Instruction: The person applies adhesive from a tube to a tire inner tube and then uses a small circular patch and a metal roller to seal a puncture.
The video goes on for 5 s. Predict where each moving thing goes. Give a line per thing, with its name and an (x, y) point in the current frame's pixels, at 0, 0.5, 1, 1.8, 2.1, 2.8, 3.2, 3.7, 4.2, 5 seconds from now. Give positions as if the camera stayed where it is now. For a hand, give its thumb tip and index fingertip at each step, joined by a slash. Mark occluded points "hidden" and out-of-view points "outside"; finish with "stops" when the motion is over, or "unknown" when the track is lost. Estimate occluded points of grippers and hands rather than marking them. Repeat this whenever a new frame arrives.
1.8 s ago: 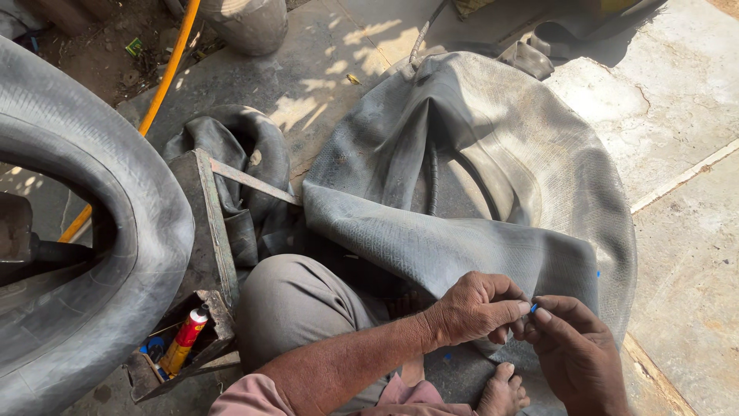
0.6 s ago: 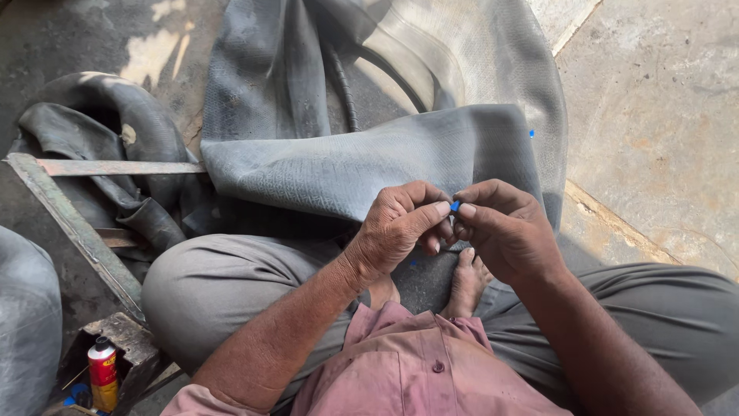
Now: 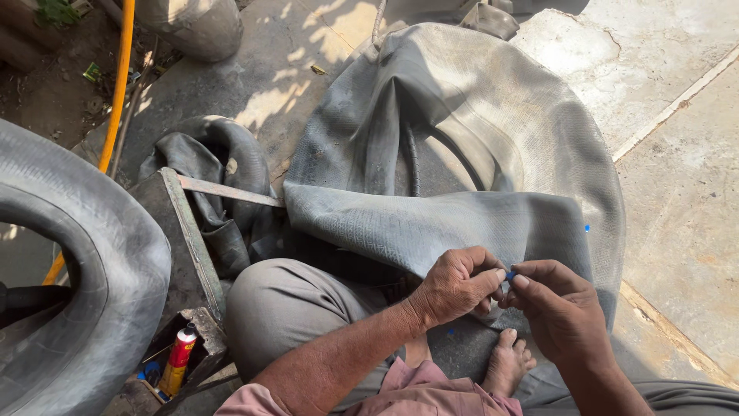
right hand: (526, 282)/(518, 271) (529, 278)/(520, 268) (523, 286)/(513, 277) (518, 289)/(514, 278) (514, 289)/(514, 280) (516, 289)/(518, 271) (519, 284)/(524, 269) (518, 284)/(523, 266) (513, 288)/(520, 265) (506, 293)/(514, 268)

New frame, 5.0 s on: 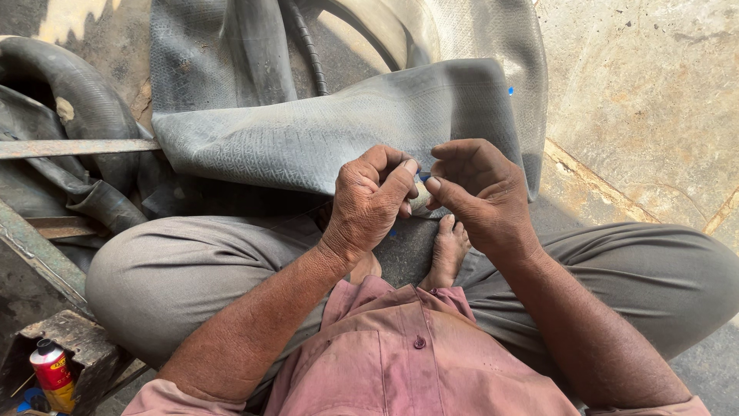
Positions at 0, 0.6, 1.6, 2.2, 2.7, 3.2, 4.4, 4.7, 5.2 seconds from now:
right hand: (431, 184)/(436, 154) (436, 180)/(439, 150) (434, 184)/(454, 139) (431, 190)/(453, 144) (431, 186)/(449, 143) (433, 183)/(448, 143) (429, 184)/(439, 162) (431, 185)/(440, 158) (436, 180)/(444, 155)

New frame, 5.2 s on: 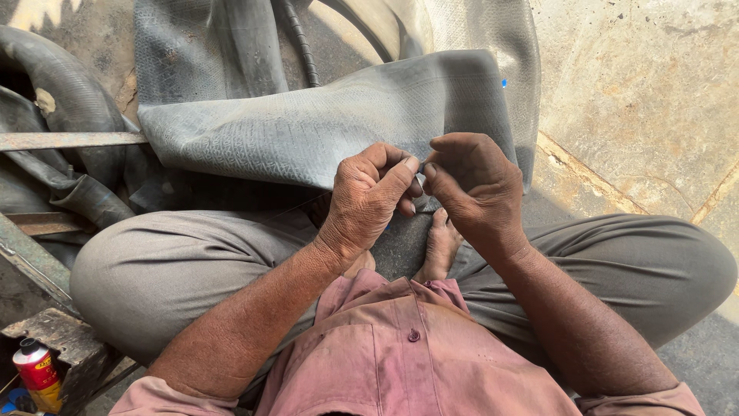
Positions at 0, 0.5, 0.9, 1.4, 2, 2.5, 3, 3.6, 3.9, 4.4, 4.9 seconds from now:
small rubber repair patch: (421, 166) (410, 155) (415, 159) (418, 162) (414, 159) (413, 156) (416, 160) (421, 162) (426, 157) (436, 147) (492, 110)
left hand: (412, 164)/(416, 171) (399, 152)/(403, 158) (405, 157)/(408, 163) (411, 163)/(411, 168) (405, 156)/(408, 163) (400, 154)/(406, 162) (404, 158)/(410, 166) (406, 158)/(411, 170) (406, 157)/(410, 169) (425, 179)/(423, 189) (375, 225)/(372, 224)
right hand: (429, 173)/(437, 147) (428, 171)/(436, 158) (423, 175)/(423, 162) (424, 175)/(420, 168) (436, 162)/(433, 165) (424, 168)/(432, 157) (424, 170)/(427, 163) (431, 166)/(436, 163) (435, 162)/(442, 159) (444, 155)/(454, 149) (496, 120)/(503, 123)

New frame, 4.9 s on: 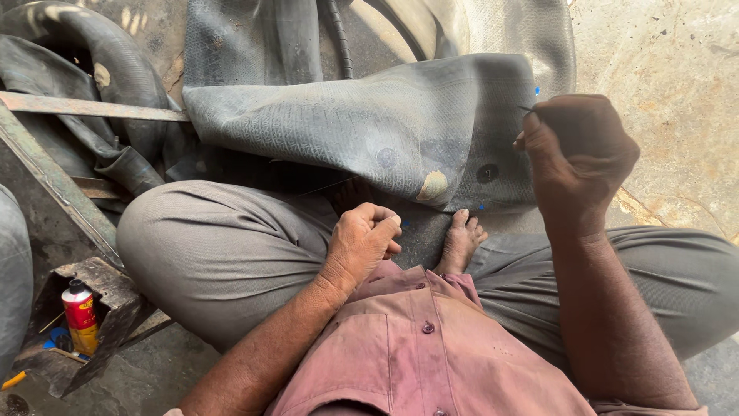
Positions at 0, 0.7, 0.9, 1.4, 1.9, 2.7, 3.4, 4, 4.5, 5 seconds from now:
small rubber repair patch: (525, 109) (463, 121) (436, 125) (416, 134) (394, 150) stops
large deflated gray inner tube: (381, 98) (365, 113) (362, 119) (362, 117) (357, 112) (356, 112) (356, 110) (357, 104) stops
left hand: (397, 216)/(393, 216) (396, 177)/(392, 176) (396, 181)/(394, 182) (397, 195)/(392, 182) stops
right hand: (529, 119)/(536, 122) (476, 132)/(479, 125) (453, 135)/(454, 130) (438, 151)/(437, 149) (419, 179)/(421, 175) (407, 185)/(413, 182) (410, 187)/(414, 181) (408, 190)/(411, 183) (405, 185)/(411, 184) (406, 184)/(412, 185)

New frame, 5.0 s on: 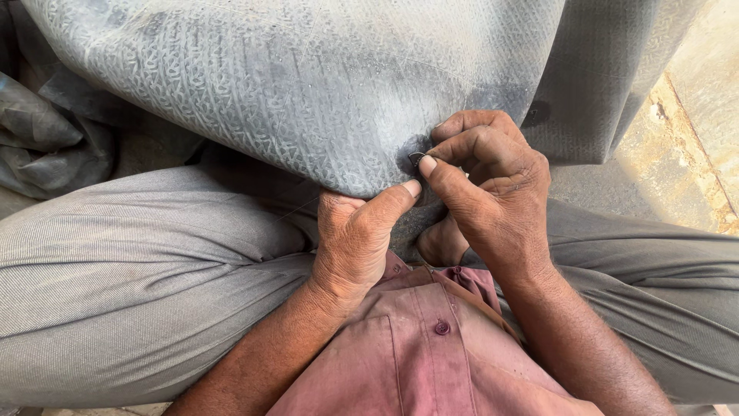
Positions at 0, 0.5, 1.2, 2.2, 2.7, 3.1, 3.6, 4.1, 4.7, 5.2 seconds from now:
large deflated gray inner tube: (367, 79) (363, 73) outside (454, 65) (430, 19) outside outside outside (365, 3) (372, 17)
metal roller tool: hidden hidden hidden hidden hidden hidden outside outside (507, 114) (496, 160)
left hand: (411, 189)/(409, 161) (408, 185)/(409, 167) (421, 88)/(402, 101) (369, 79)/(358, 45) (376, 79)/(348, 23) (391, 84)/(376, 67) (376, 47)/(406, 29) (412, 3)/outside (412, 37)/(461, 47) (407, 42)/(456, 63)
right hand: (429, 166)/(437, 167) (419, 160)/(433, 152) (560, 139)/(579, 82) (500, 266)/(504, 269) (506, 218)/(510, 217) (517, 224)/(523, 221) outside outside (496, 79)/(489, 42) (486, 122)/(471, 99)

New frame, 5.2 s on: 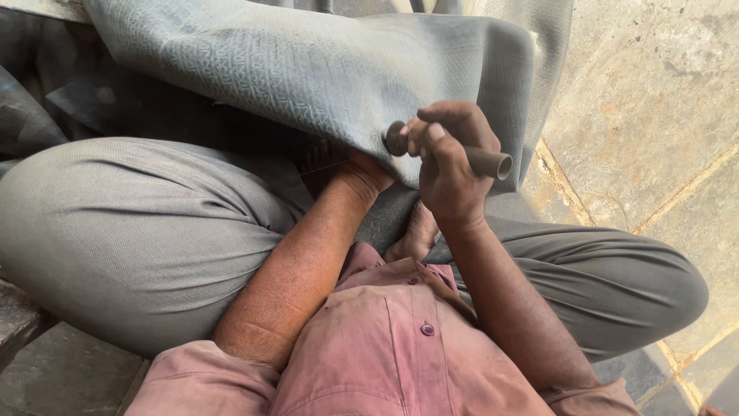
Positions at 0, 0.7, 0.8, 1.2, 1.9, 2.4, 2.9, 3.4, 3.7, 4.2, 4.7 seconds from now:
metal roller tool: (448, 153) (454, 153) (458, 156) (455, 137) (451, 135) (454, 145) (461, 152) (455, 136) (457, 131) (454, 147) (459, 153)
left hand: (372, 90)/(410, 105) (375, 92)/(408, 111) (375, 91)/(409, 110) (374, 89)/(408, 109) (371, 86)/(411, 105) (371, 85)/(413, 105) (370, 81)/(415, 100) (367, 79)/(415, 96) (364, 77)/(413, 93) (361, 85)/(413, 95) (363, 89)/(409, 95)
right hand: (439, 123)/(428, 106) (441, 122)/(428, 104) (443, 123)/(431, 107) (446, 111)/(436, 97) (447, 113)/(439, 100) (448, 121)/(441, 108) (452, 122)/(444, 108) (450, 120)/(446, 105) (451, 113)/(447, 98) (448, 113)/(443, 99) (447, 120)/(440, 105)

